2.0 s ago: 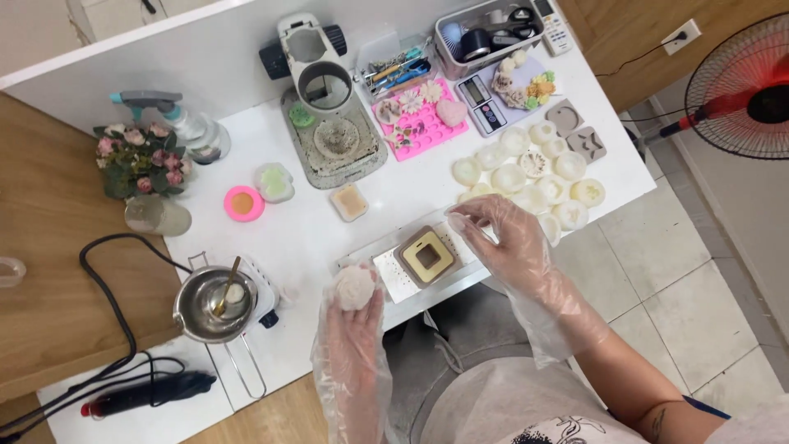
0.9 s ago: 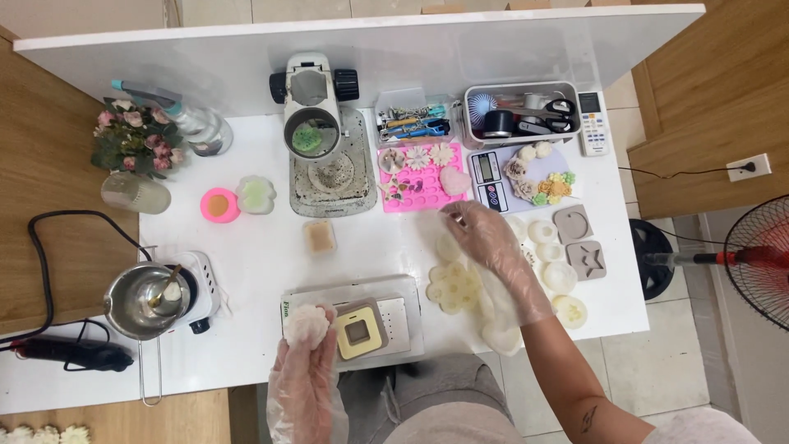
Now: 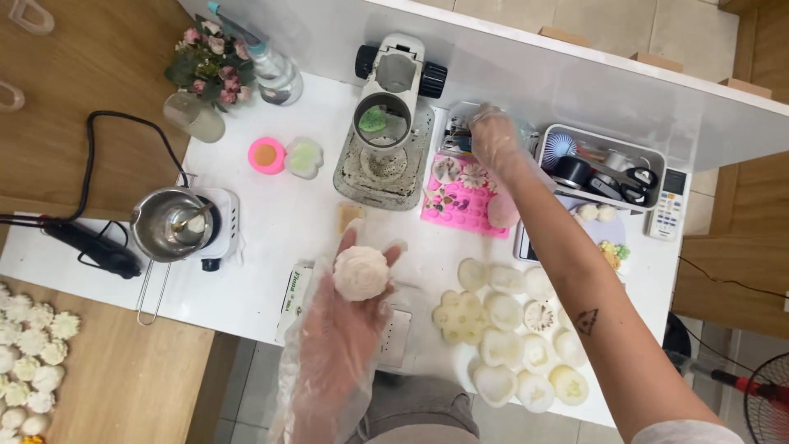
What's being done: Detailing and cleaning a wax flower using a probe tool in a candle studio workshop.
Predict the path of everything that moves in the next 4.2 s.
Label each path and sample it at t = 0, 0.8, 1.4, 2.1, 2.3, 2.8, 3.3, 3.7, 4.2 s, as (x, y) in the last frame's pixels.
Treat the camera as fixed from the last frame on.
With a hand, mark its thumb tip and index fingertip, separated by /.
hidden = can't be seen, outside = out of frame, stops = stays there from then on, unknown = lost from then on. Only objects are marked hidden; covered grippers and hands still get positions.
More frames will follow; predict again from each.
white wax flower: (360, 273) (444, 279) (430, 322) (425, 324) (422, 323) (383, 306) (392, 362) (384, 370) (383, 376)
wooden-handled metal probe: hidden outside outside outside outside (461, 399) (455, 399) (448, 397) (443, 395)
left hand: (317, 272)/(347, 232) (405, 246)/(476, 220) (389, 283)/(483, 257) (379, 294)/(466, 263) (376, 289)/(464, 268) (334, 284)/(425, 243) (368, 345)/(435, 317) (355, 362)/(433, 326) (357, 365)/(432, 334)
right hand: (476, 134)/(469, 124) outside outside outside outside (457, 405)/(492, 418) (449, 393)/(462, 388) (444, 390)/(450, 377) (438, 391)/(446, 380)

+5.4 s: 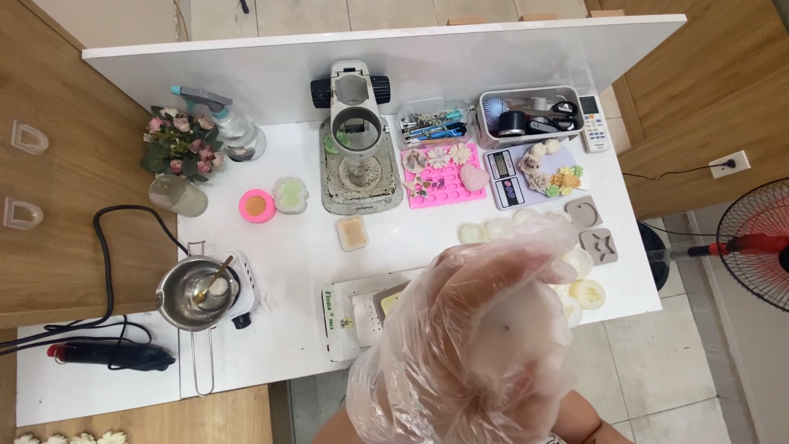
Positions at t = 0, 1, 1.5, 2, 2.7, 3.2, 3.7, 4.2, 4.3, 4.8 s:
white wax flower: (515, 331) (475, 290) (387, 219) (392, 226) (403, 226) (399, 231) (391, 226) (384, 224) (389, 225) (406, 221)
wooden-handled metal probe: hidden hidden (439, 256) (427, 257) (427, 258) (434, 269) (448, 272) (526, 291) (554, 300) (493, 286)
left hand: (538, 341)/(515, 254) (511, 304)/(507, 232) (351, 204)/(389, 164) (364, 209)/(399, 185) (392, 201)/(411, 195) (390, 204)/(405, 195) (377, 199)/(393, 189) (341, 196)/(387, 182) (345, 194)/(394, 183) (367, 188)/(414, 185)
right hand: (524, 343)/(512, 320) (491, 340)/(499, 294) (452, 281)/(468, 253) (439, 273)/(449, 263) (439, 283)/(453, 265) (446, 292)/(460, 275) (460, 293)/(473, 277) (530, 305)/(555, 311) (596, 330)/(595, 332) (502, 306)/(509, 303)

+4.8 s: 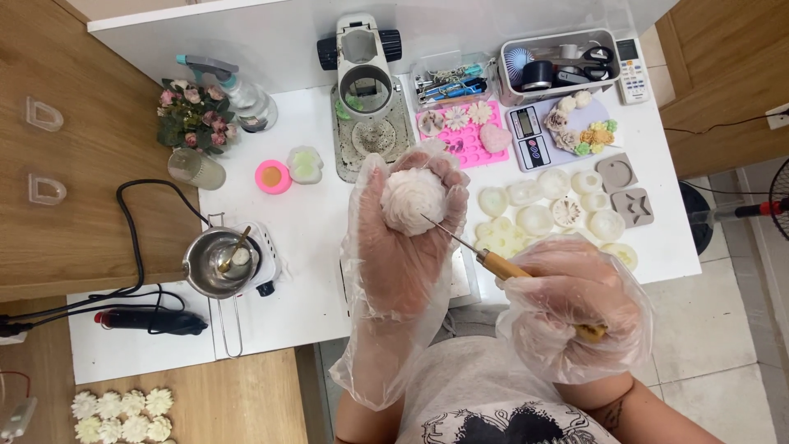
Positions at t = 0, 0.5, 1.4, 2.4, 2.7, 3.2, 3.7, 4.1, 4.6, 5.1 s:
white wax flower: (413, 201) (349, 233) (375, 268) (387, 253) (384, 259) (385, 261) (382, 264) (370, 275) (367, 276) (345, 281)
wooden-handled metal probe: (505, 269) (559, 137) (442, 73) hidden hidden hidden (422, 78) stops
left hand: (370, 166)/(420, 161) (316, 225)/(341, 196) (344, 272)/(362, 254) (360, 259)/(374, 244) (357, 266)/(372, 251) (359, 269)/(375, 253) (357, 271)/(372, 256) (340, 284)/(360, 265) (337, 283)/(356, 269) (307, 285)/(332, 278)
right hand: (515, 292)/(523, 288) (542, 142)/(542, 122) (445, 82)/(443, 76) (429, 93)/(426, 90) (439, 85)/(435, 79) (435, 107)/(435, 94) (435, 104)/(434, 90) (438, 104)/(436, 89) (430, 95)/(434, 92) (429, 94)/(430, 94)

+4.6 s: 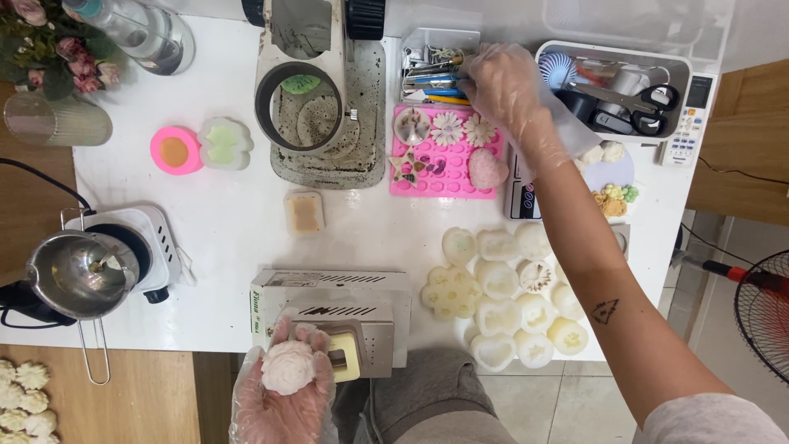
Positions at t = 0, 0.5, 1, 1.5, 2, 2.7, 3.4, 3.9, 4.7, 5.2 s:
white wax flower: (288, 368) (251, 391) (265, 411) (304, 390) (332, 357) (321, 434) hidden hidden hidden hidden
short white candle wick: hidden hidden (518, 155) (474, 299) (482, 321) outside outside outside hidden hidden
left hand: (254, 353)/(288, 321) (205, 375)/(249, 344) (308, 405)/(275, 363) (342, 382)/(319, 351) (360, 364)/(340, 317) outside outside outside outside outside
right hand: (461, 82)/(468, 78) (461, 79)/(462, 79) (514, 165)/(521, 159) (466, 306)/(474, 299) (477, 326)/(484, 318) outside outside outside outside outside

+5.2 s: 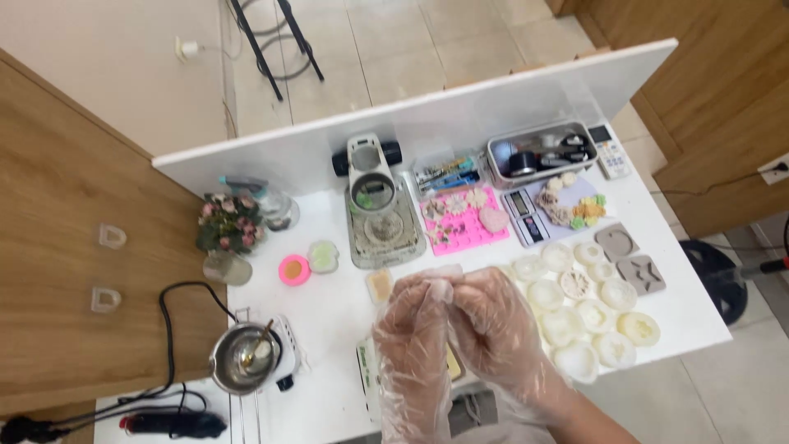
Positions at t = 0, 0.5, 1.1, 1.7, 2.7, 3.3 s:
left hand: (439, 288)/(449, 279) (420, 283)/(439, 281) (427, 292)/(442, 281) (445, 287)/(456, 273) (425, 273)/(443, 276) (443, 286)/(451, 266)
right hand: (448, 299)/(445, 288) (447, 302)/(441, 288) (444, 305)/(441, 293) (470, 286)/(438, 272) (446, 291)/(451, 289) (469, 289)/(448, 280)

